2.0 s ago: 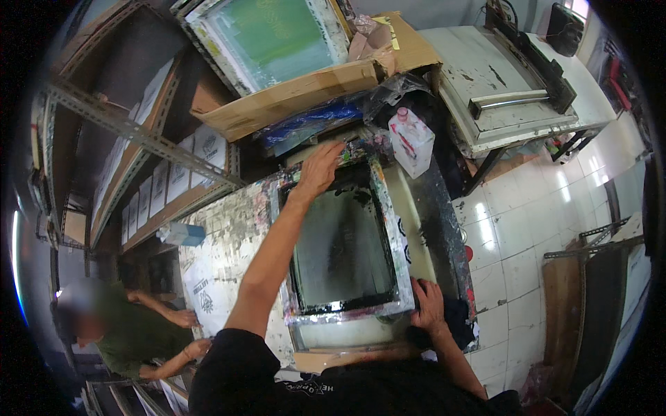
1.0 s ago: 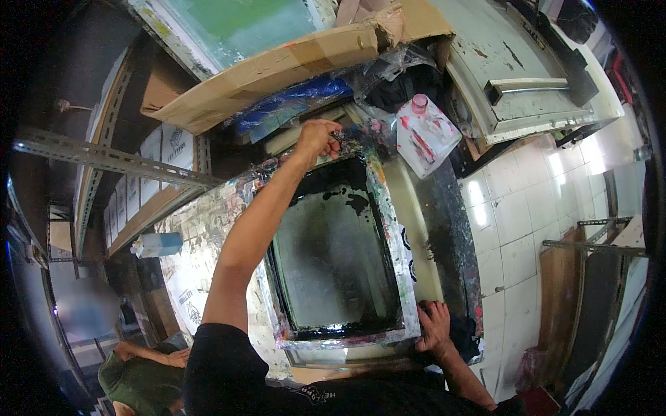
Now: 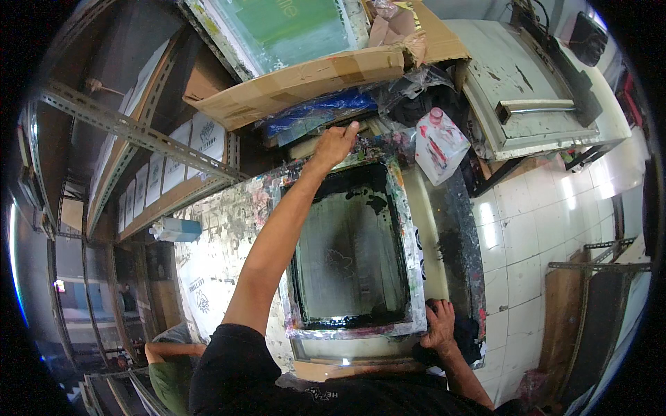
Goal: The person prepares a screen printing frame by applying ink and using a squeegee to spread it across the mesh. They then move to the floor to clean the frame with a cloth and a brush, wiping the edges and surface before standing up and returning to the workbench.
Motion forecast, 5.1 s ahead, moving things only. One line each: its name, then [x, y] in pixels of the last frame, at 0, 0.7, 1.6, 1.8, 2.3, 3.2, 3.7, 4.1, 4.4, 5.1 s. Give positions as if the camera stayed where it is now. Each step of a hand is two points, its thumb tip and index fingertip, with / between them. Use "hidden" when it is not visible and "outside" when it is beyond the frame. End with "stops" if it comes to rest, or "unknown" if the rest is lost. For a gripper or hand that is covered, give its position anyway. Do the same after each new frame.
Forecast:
ink-stained screen printing frame: [351, 250] [345, 250] [341, 259] [343, 257] [350, 256] [347, 255] stops
left hand: [358, 128]/[350, 138] [294, 164]/[290, 157] [285, 152]/[292, 168] [290, 151]/[290, 160] [303, 157]/[289, 168] [288, 183]/[270, 167] [296, 266]/[277, 259] [307, 306]/[300, 300] [309, 305]/[299, 298] [301, 320]/[305, 314]
right hand: [418, 331]/[424, 303] [419, 332]/[425, 304] [428, 327]/[431, 303] [434, 328]/[437, 303] [440, 326]/[444, 304] [437, 327]/[442, 302] [429, 324]/[434, 302] [429, 307]/[429, 302] [428, 305]/[437, 298] [362, 149]/[377, 137]

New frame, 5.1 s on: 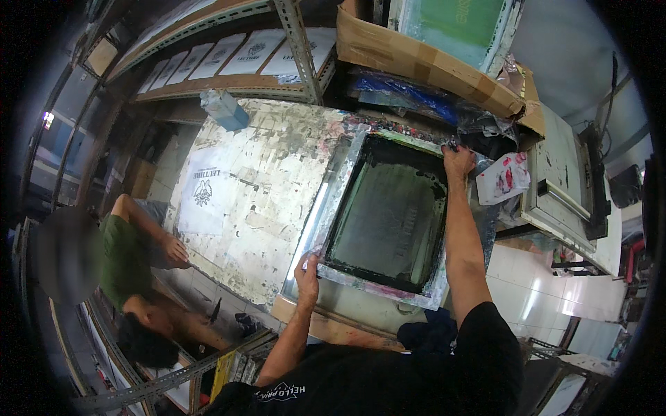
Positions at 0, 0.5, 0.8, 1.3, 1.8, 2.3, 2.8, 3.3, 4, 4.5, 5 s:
ink-stained screen printing frame: [387, 215] [388, 215] [389, 218] [374, 235] [295, 321] [261, 395] [284, 411] [299, 389] [307, 355] [311, 359] [313, 357]
open can of black ink: hidden hidden hidden hidden hidden hidden hidden hidden [399, 306] [392, 316] [368, 331]
left hand: [312, 256]/[314, 253] [337, 270]/[343, 269] [361, 264]/[367, 266] [338, 271]/[340, 267] [265, 371]/[265, 358] outside outside outside [299, 389]/[296, 383] stops
right hand: [440, 147]/[454, 146] [457, 161]/[468, 150] [462, 254]/[474, 241] [475, 317]/[486, 309] [454, 328]/[469, 317] [439, 322]/[458, 309] [449, 330]/[464, 315] [454, 341]/[453, 338] [404, 301]/[405, 297] [398, 309]/[397, 306] [381, 320]/[378, 317]

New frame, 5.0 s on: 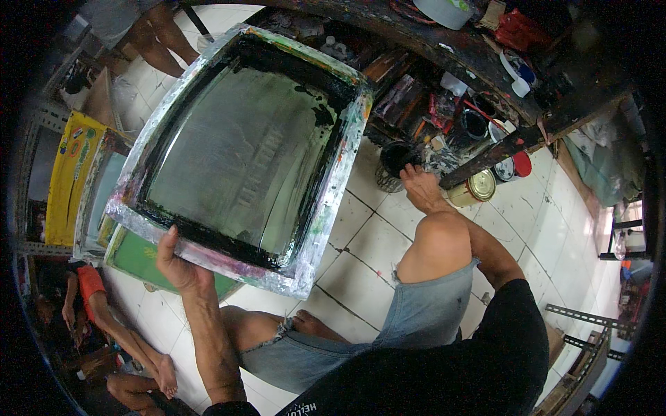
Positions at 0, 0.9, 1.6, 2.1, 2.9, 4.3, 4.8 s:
ink-stained screen printing frame: [241, 158] [248, 164] [224, 161] [212, 181] [223, 184] [216, 187] [215, 191]
open can of black ink: [395, 166] [386, 160] [361, 159] [339, 156] [334, 173] stops
small flat ink scraper: hidden hidden hidden hidden hidden [409, 123] [390, 98]
left hand: [172, 231]/[174, 218] [188, 225]/[182, 213] [180, 250]/[147, 218] [182, 288]/[139, 261] [171, 287]/[131, 262] [189, 276]/[147, 246] [190, 276]/[152, 245]
right hand: [411, 184]/[408, 175] [370, 175]/[399, 141] [345, 178]/[368, 142] [324, 177]/[343, 140] [437, 146]/[447, 141] [411, 128]/[417, 116] [395, 102]/[401, 94]

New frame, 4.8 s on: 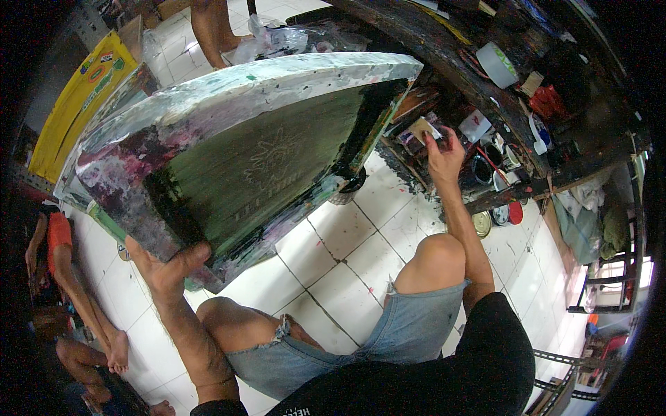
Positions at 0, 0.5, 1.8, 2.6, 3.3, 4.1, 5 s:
ink-stained screen printing frame: [260, 164] [253, 166] [253, 164] [252, 162] [250, 163] [247, 165] [252, 162]
small flat ink scraper: [424, 130] [397, 86] [370, 102] [377, 79] [343, 150] [371, 79] [351, 169]
left hand: [204, 250]/[164, 203] [204, 248]/[163, 198] [192, 241]/[151, 198] [190, 241]/[148, 196] [189, 237]/[150, 192] [187, 235]/[151, 193] [194, 245]/[150, 197]
right hand: [427, 135]/[434, 129] [396, 92]/[401, 80] [376, 124]/[376, 113] [378, 93]/[381, 78] [355, 164]/[348, 153] [377, 97]/[373, 82] [362, 182]/[346, 171]

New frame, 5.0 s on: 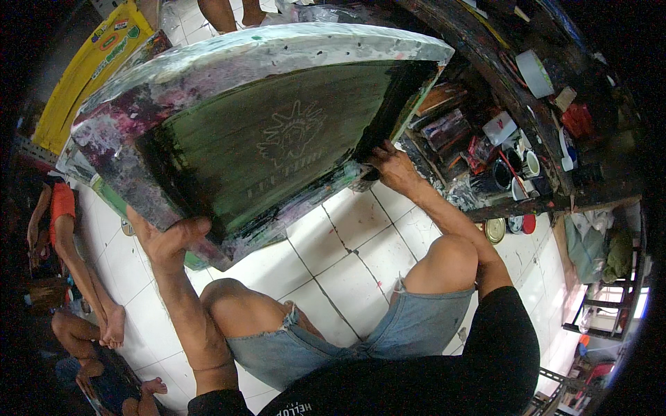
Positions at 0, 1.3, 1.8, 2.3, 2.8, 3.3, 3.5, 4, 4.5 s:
ink-stained screen printing frame: [276, 140] [279, 145] [280, 141] [279, 141] [280, 142] [256, 138] stops
small flat ink scraper: [373, 158] [382, 159] [377, 160] [375, 159] [374, 159] [385, 165] [380, 162] [376, 166] [382, 167]
left hand: [204, 227]/[159, 170] [207, 228]/[169, 173] [204, 229]/[170, 171] [206, 226]/[172, 170] [203, 220]/[179, 169] [176, 193]/[170, 182] [171, 182]/[167, 172] [170, 182]/[166, 171] [171, 179]/[172, 171]
right hand: [383, 172]/[367, 159] [389, 175]/[379, 165] [386, 175]/[377, 163] [382, 174]/[376, 164] [383, 172]/[373, 161] [394, 174]/[391, 162] [391, 173]/[385, 161] stops

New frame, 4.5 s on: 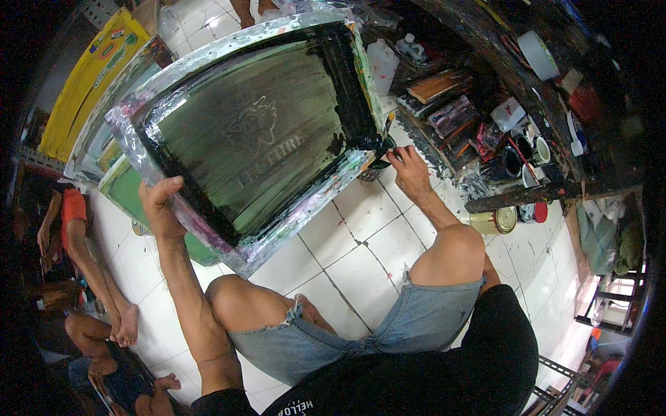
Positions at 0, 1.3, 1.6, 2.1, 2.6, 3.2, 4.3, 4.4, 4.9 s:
ink-stained screen printing frame: [253, 135] [253, 134] [258, 123] [257, 130] [258, 130] [261, 132] [261, 132] [263, 131] [252, 140]
left hand: [172, 179]/[173, 172] [164, 185]/[161, 180] [165, 183]/[160, 177] [172, 179]/[167, 171] [180, 177]/[177, 160] [184, 170]/[181, 157] [180, 173]/[179, 159] stops
right hand: [400, 168]/[390, 154] [462, 175]/[467, 168] [462, 175]/[472, 172] [456, 180]/[466, 167] [581, 134]/[594, 118] unknown

